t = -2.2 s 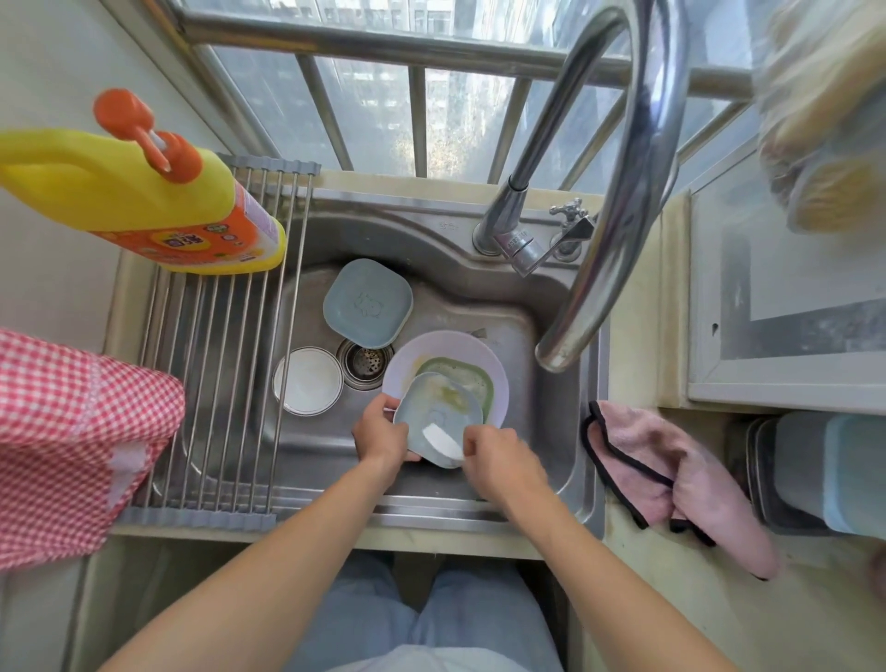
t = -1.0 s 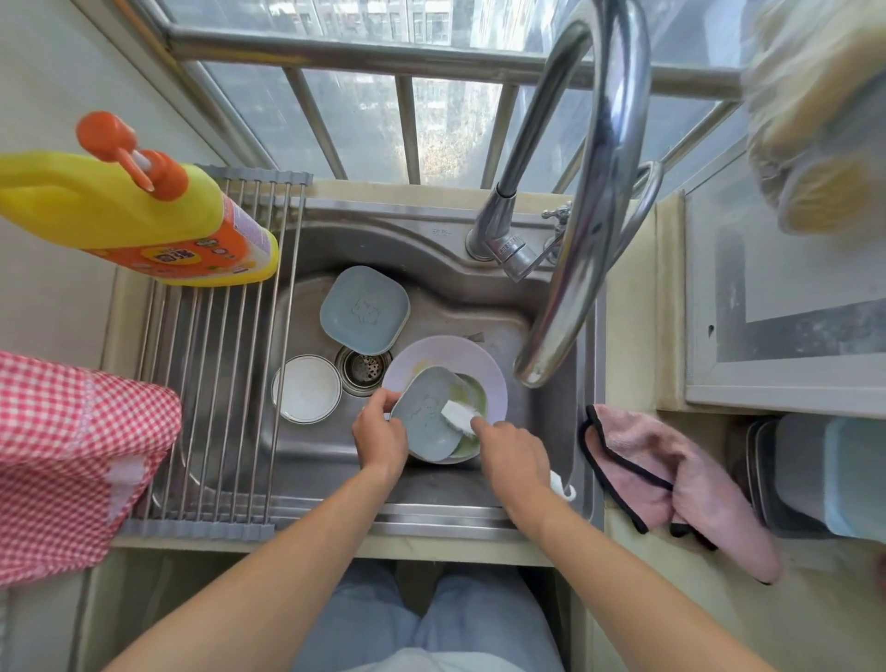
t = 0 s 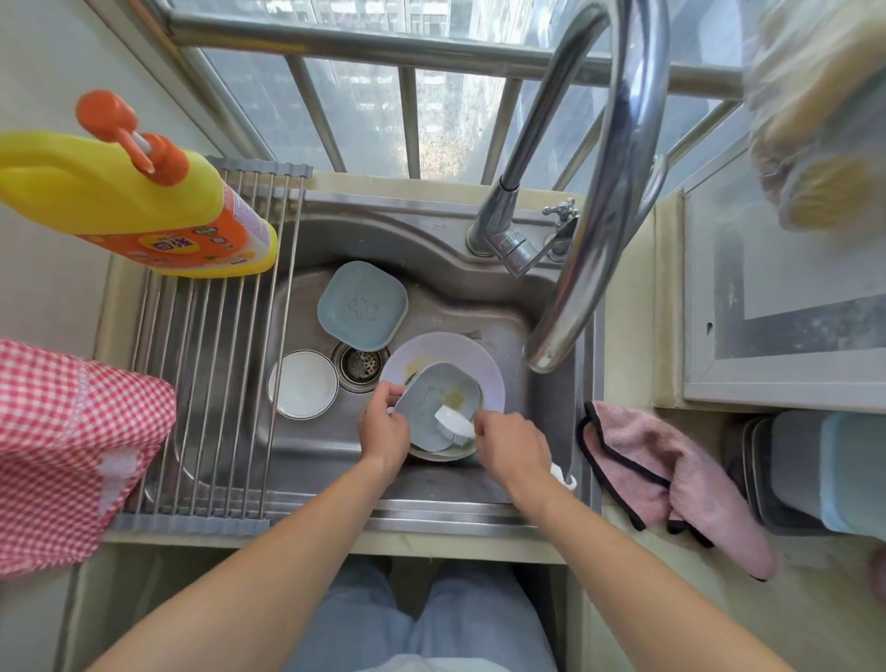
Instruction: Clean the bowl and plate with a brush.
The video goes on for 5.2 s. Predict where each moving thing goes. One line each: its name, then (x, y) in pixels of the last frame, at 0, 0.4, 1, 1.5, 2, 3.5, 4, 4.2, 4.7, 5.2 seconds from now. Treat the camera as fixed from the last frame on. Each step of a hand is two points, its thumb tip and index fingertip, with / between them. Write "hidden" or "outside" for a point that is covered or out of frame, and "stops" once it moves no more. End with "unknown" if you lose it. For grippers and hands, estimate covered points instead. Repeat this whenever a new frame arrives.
white dish brush: (458, 425) (425, 434) (466, 416) (456, 406) (457, 402) (449, 366) (430, 370) (465, 373) (436, 369) (448, 375)
gray-blue square dish: (439, 407) (435, 403) (429, 422) (436, 417) (442, 414) (420, 416) (423, 419) (423, 418) (422, 420) (436, 417)
left hand: (396, 422)/(409, 399) (388, 419)/(405, 393) (393, 418)/(403, 407) (398, 411)/(420, 407) (409, 438)/(424, 427) (398, 424)/(400, 427) (398, 427)/(398, 429) (400, 427)/(396, 431) (405, 424)/(400, 431) (416, 438)/(428, 417)
right hand: (500, 441)/(485, 437) (460, 451)/(445, 444) (487, 443)/(471, 424) (492, 430)/(473, 414) (501, 430)/(481, 415) (470, 378)/(476, 379) (461, 380)/(464, 383) (491, 386)/(491, 390) (467, 387)/(467, 391) (477, 400)/(466, 399)

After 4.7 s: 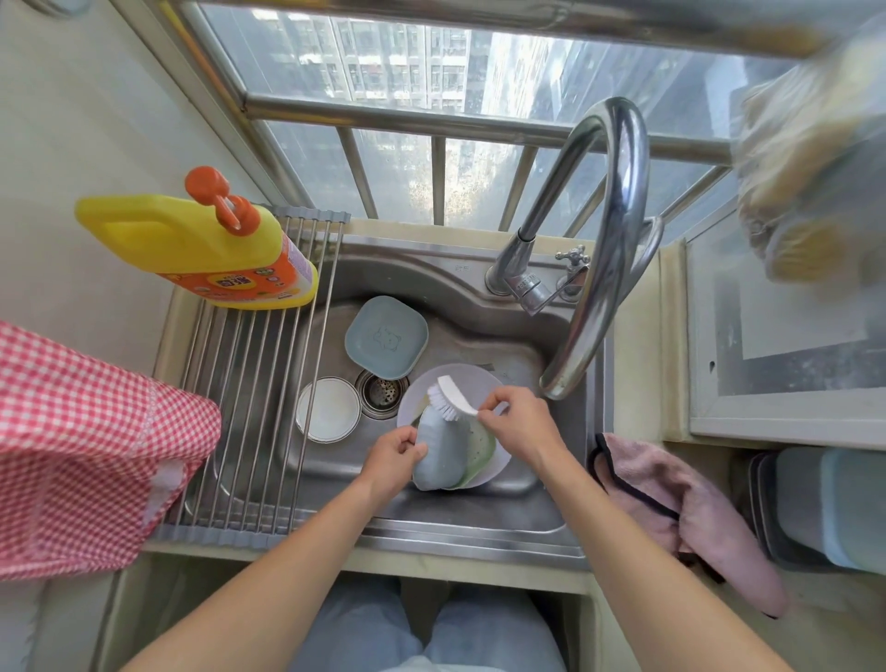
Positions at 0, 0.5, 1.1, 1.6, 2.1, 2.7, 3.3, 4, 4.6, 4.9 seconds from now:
white dish brush: (455, 398) (467, 403) (451, 455) (453, 451) (449, 449) (468, 430) (443, 430) (456, 421) (485, 438) (450, 421)
gray-blue square dish: (440, 446) (453, 444) (434, 437) (436, 441) (431, 449) (425, 453) (420, 433) (419, 424) (431, 440) (424, 448)
left hand: (425, 449)/(419, 456) (434, 463)/(446, 444) (439, 458)/(439, 436) (437, 455)/(439, 440) (416, 468)/(423, 453) (398, 476)/(408, 458) (408, 458)/(419, 440) (396, 445)/(396, 435) (404, 452)/(412, 435) (396, 464)/(402, 447)
right hand: (485, 415)/(484, 419) (494, 428)/(483, 427) (481, 493)/(466, 480) (485, 486)/(472, 480) (475, 479)/(474, 480) (492, 451)/(484, 453) (473, 458)/(474, 459) (482, 453)/(483, 457) (510, 461)/(505, 462) (476, 447)/(471, 448)

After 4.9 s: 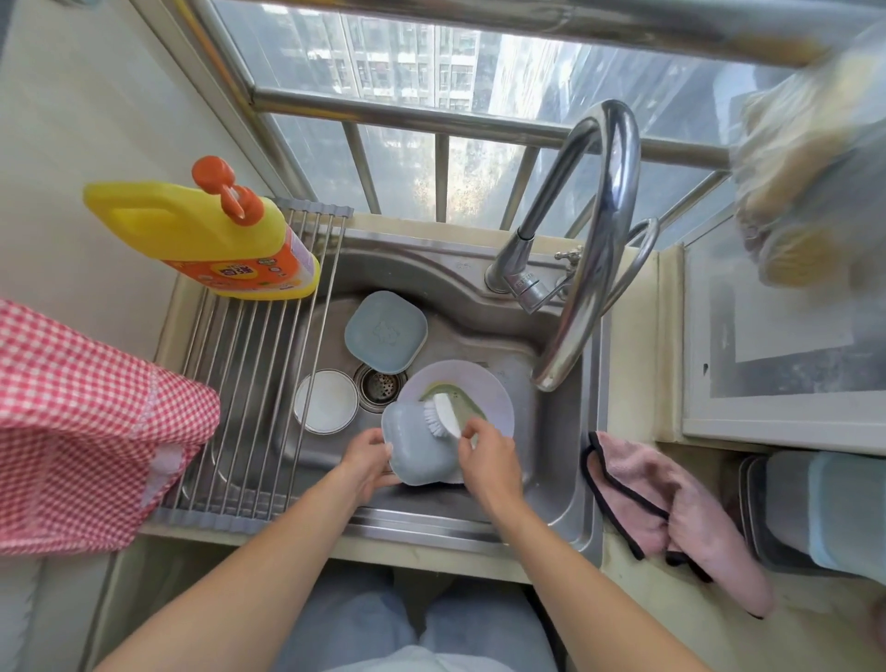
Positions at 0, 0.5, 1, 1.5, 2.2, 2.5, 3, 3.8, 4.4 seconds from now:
gray-blue square dish: (419, 442) (418, 441) (416, 445) (417, 444) (396, 357) (385, 339) (387, 331) stops
green square dish: (458, 406) (458, 406) (458, 406) (458, 406) (458, 406) (458, 406) (458, 406) (429, 409) (429, 419)
left hand: (391, 456)/(398, 440) (388, 450)/(396, 439) (387, 452)/(394, 441) (386, 451)/(393, 440) (379, 389)/(391, 389) (374, 361)/(384, 362) (388, 410)/(385, 402) (407, 440)/(401, 446) (403, 444)/(417, 430)

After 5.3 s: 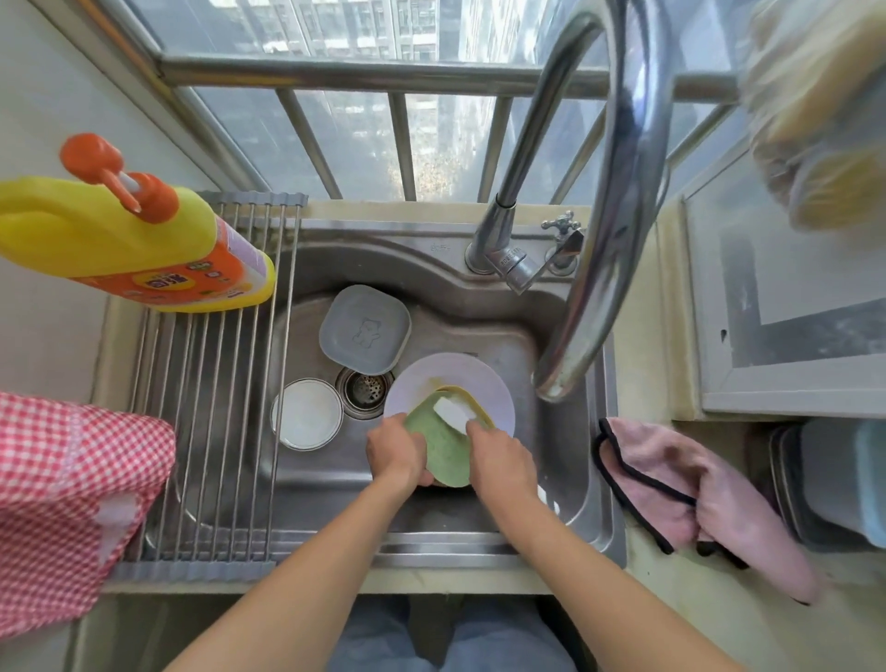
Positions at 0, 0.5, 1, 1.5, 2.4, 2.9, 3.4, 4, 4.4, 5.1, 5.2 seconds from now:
white dish brush: (455, 416) (449, 419) (437, 434) (430, 442) (457, 436) (455, 436) (421, 444) (443, 469) (431, 461) (446, 417) (451, 420)
green square dish: (444, 438) (460, 440) (481, 431) (469, 435) (452, 451) (447, 457) (452, 444) (442, 444) (442, 439) (432, 443) (431, 443)
left hand: (406, 443)/(424, 434) (409, 449)/(423, 438) (411, 452)/(428, 443) (408, 455)/(420, 436) (401, 454)/(408, 430) (400, 448)/(415, 435) (400, 452)/(409, 427) (391, 449)/(403, 423) (391, 446)/(399, 420) (392, 441)/(394, 431) (389, 444)/(394, 441)
right hand: (496, 455)/(476, 437) (473, 444)/(463, 442) (446, 456)/(442, 450) (453, 459)/(444, 460) (496, 467)/(475, 454) (487, 458)/(470, 451) (456, 476)/(444, 473) (485, 478)/(466, 473) (468, 471)/(453, 472) (486, 433)/(467, 420) (487, 440)/(467, 424)

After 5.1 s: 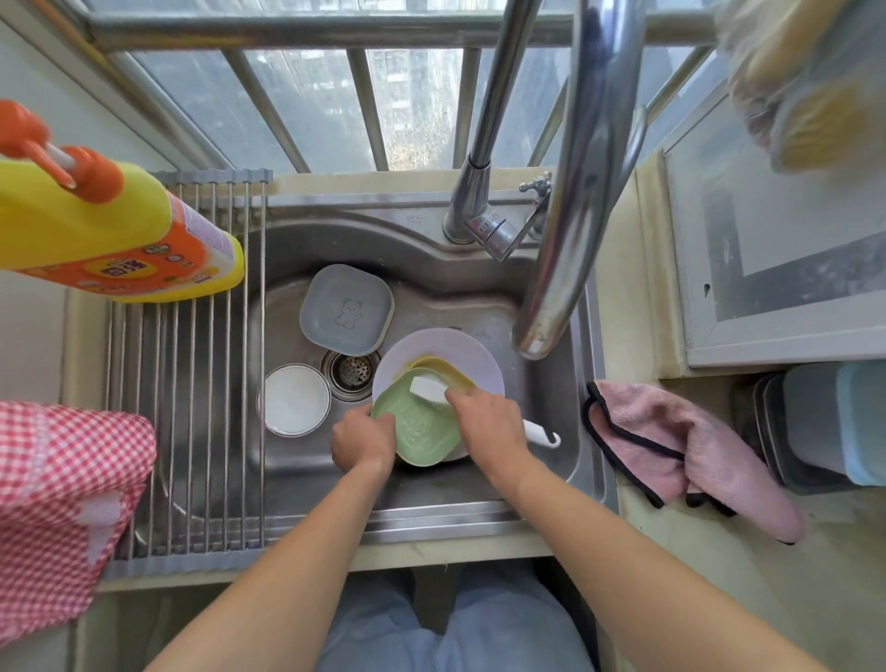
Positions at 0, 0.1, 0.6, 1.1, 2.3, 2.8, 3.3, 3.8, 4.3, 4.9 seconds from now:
white dish brush: (435, 392) (440, 395) (423, 388) (432, 432) (456, 358) (435, 397) (408, 397) (411, 401) (421, 418) (405, 403)
left hand: (382, 420)/(383, 410) (379, 424)/(384, 420) (379, 428)/(382, 430) (375, 424)/(378, 415) (370, 426)/(385, 396) (383, 418)/(392, 410) (402, 417)/(406, 400) (398, 419)/(408, 404) (399, 420)/(409, 400) (394, 422)/(400, 408)
right hand: (475, 405)/(455, 394) (476, 412)/(456, 397) (468, 416)/(466, 415) (469, 438)/(457, 428) (491, 375)/(489, 376) (465, 421)/(456, 411) (435, 429)/(431, 420) (442, 431)/(437, 427) (455, 456)/(442, 444) (433, 442)/(430, 440)

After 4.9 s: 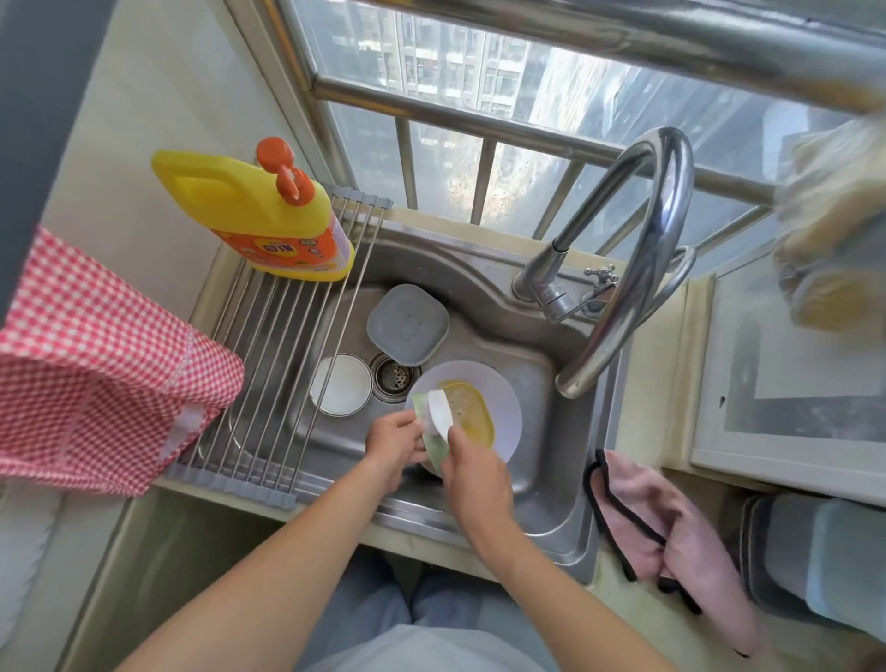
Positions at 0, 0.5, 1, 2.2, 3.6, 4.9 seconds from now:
white dish brush: (440, 414) (440, 403) (440, 396) (451, 384) (448, 418) (468, 382)
green square dish: (429, 432) (432, 437) (424, 434) (426, 434) (425, 436) (410, 379)
left hand: (422, 429)/(431, 419) (418, 443)/(425, 422) (393, 446)/(406, 432) (391, 442)/(406, 429) (401, 448)/(407, 430) (389, 398)/(391, 382)
right hand: (453, 454)/(451, 452) (457, 439)/(456, 446) (472, 417)/(470, 413) (478, 394)/(475, 396) (479, 440)/(472, 437) (489, 415)/(484, 410)

